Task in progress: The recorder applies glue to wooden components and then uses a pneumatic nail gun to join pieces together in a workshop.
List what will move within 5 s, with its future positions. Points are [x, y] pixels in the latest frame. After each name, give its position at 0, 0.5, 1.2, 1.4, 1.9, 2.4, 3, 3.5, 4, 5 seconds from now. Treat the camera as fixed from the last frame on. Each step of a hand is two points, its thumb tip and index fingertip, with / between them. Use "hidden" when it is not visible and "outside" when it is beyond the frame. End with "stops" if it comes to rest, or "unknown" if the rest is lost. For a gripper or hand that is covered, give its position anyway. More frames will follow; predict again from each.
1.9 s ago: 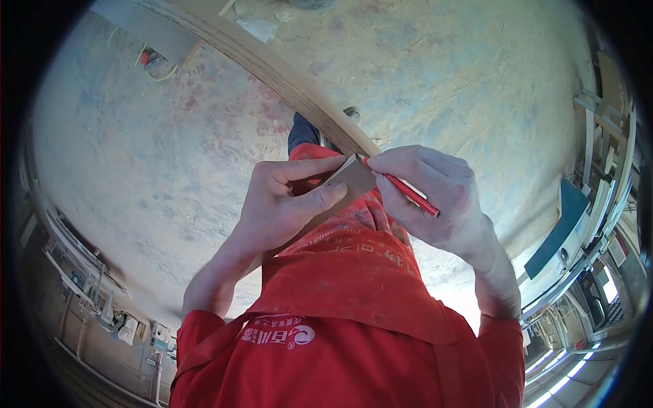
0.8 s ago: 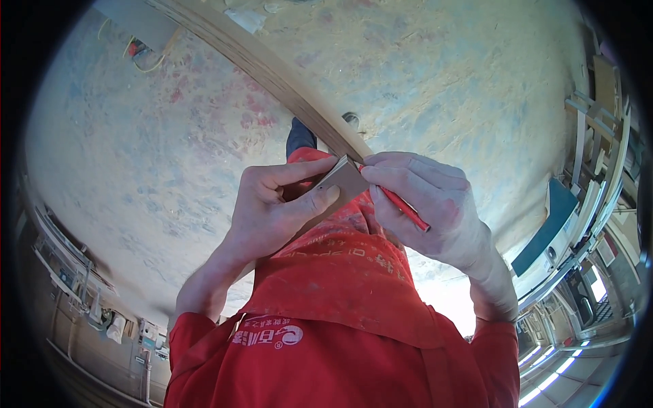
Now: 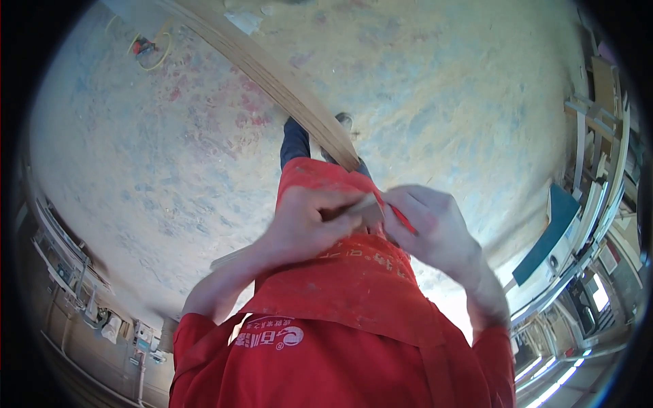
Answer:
short plywood piece: [342, 217] [194, 230] outside outside outside hidden hidden hidden hidden hidden
red carpenter pencil: [398, 214] [316, 179] outside outside outside outside hidden hidden hidden hidden
left hand: [353, 214]/[359, 188] [260, 225]/[258, 196] [72, 125]/[66, 113] [64, 107]/[60, 98] unknown
right hand: [397, 209]/[390, 193] [274, 201]/[274, 182] outside outside outside unknown

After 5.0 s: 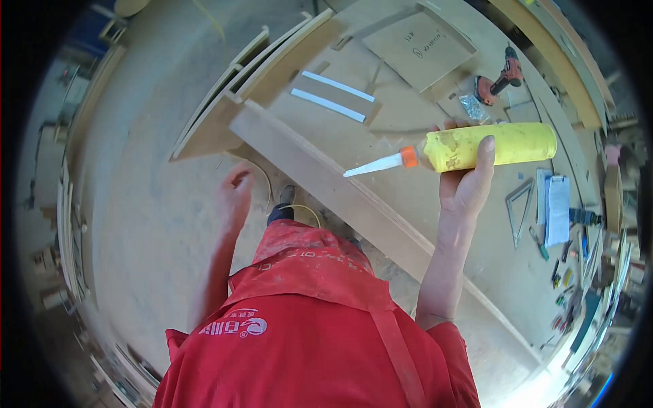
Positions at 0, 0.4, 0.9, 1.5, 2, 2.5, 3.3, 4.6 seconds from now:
yellow glue bottle: [480, 147] [228, 72] [263, 84] [265, 73] [274, 76] [282, 79] [293, 87] [365, 139]
left hand: [249, 176]/[247, 164] [250, 113]/[249, 82] [260, 111]/[275, 87] [260, 109]/[275, 95] [259, 109]/[273, 95] [261, 109]/[274, 95] [261, 108]/[275, 97] [289, 128]/[304, 117]
right hand: [489, 140]/[469, 118] [376, 172]/[418, 120] [283, 88]/[306, 80] [271, 75]/[293, 72] unknown

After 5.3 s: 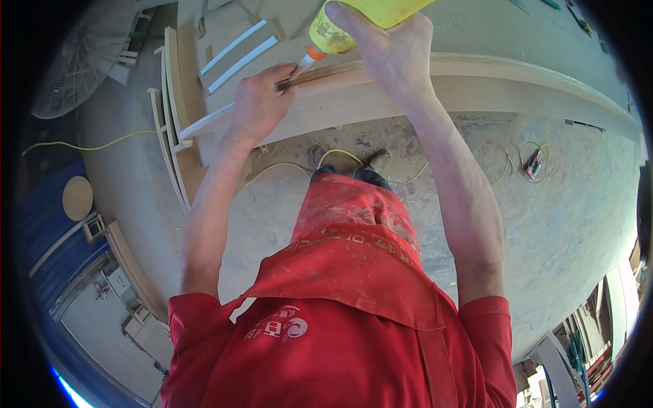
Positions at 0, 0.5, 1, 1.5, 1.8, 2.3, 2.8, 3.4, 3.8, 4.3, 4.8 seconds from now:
yellow glue bottle: [372, 12] [456, 12] [539, 30] [584, 55] [602, 68] hidden hidden hidden hidden hidden hidden
left hand: [293, 88]/[295, 66] [355, 71]/[356, 49] [427, 66]/[435, 47] [479, 68]/[487, 52] [510, 70]/[518, 56] [554, 81]/[556, 67] [582, 93]/[585, 82] [602, 103]/[603, 92] [612, 108]/[612, 97] [619, 114]/[620, 106] unknown
right hand: [340, 10]/[341, 3] [439, 2]/outside [523, 20]/[518, 12] unknown

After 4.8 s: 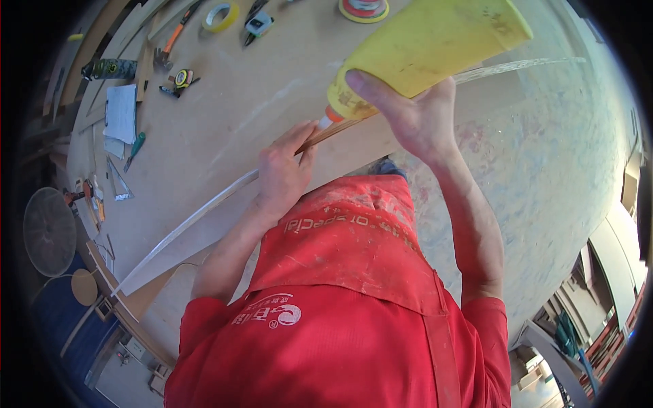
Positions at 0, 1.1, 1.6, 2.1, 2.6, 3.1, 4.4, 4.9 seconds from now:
yellow glue bottle: [428, 49] [557, 31] [574, 38] [589, 47] hidden hidden hidden hidden
left hand: [312, 147]/[313, 123] [444, 88]/[445, 67] [485, 74]/[483, 55] [518, 67]/[517, 50] [541, 63]/[538, 48] [557, 61]/[555, 47] [581, 67]/[579, 58] [549, 106]/[543, 100]
right hand: [356, 76]/[363, 58] [511, 34]/[507, 25] [549, 33]/[542, 25] [569, 38]/[565, 32] [582, 39]/[576, 33] [590, 42]/[586, 37] unknown

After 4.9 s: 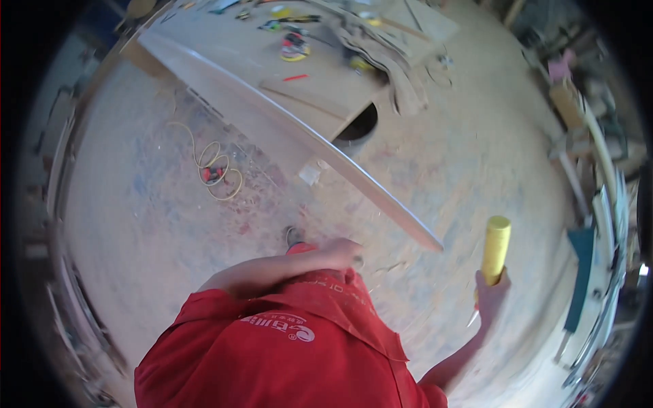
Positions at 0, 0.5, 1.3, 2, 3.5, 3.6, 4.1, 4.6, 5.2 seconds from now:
yellow glue bottle: [495, 253] [329, 90] [314, 64] [314, 64] [314, 64] [314, 64] hidden hidden hidden
left hand: [357, 262]/[362, 255] [229, 251]/[228, 245] [228, 249]/[233, 251] [137, 232]/[141, 235] [93, 131]/[93, 129] [93, 121]/[93, 119] [107, 81]/[110, 79] [113, 86]/[114, 88] [132, 44]/[133, 45]
right hand: [486, 271]/[492, 268] [342, 108]/[349, 96] [182, 138]/[182, 134] [174, 172]/[182, 169] [116, 90]/[116, 92] [115, 86]/[116, 89] [123, 106]/[125, 107] [136, 48]/[136, 50] [146, 49]/[146, 51]

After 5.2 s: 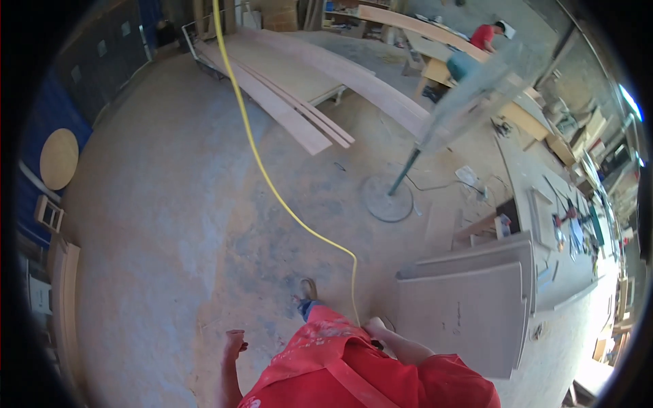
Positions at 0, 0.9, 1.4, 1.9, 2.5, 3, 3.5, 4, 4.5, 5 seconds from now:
pair of long narrow wood strips: [291, 97] [291, 97] [291, 97] [291, 97] [291, 97] [266, 79] [265, 83] [269, 68] [261, 72] [246, 78]
left hand: [244, 332]/[246, 331] [194, 236]/[195, 237] [210, 173]/[211, 174] [230, 124]/[231, 129] [207, 122]/[206, 126] [196, 122]/[194, 126] [193, 120]/[191, 123] [222, 108]/[224, 106] [251, 77]/[260, 73] [233, 83]/[235, 84]
right hand: [360, 328]/[364, 330] [356, 197]/[354, 201] [319, 137]/[318, 142] [302, 132]/[302, 135] [296, 125]/[302, 129] [305, 130]/[318, 129] [301, 136]/[306, 138] [290, 106]/[295, 110] [299, 133]/[307, 136] [273, 144]/[284, 148]

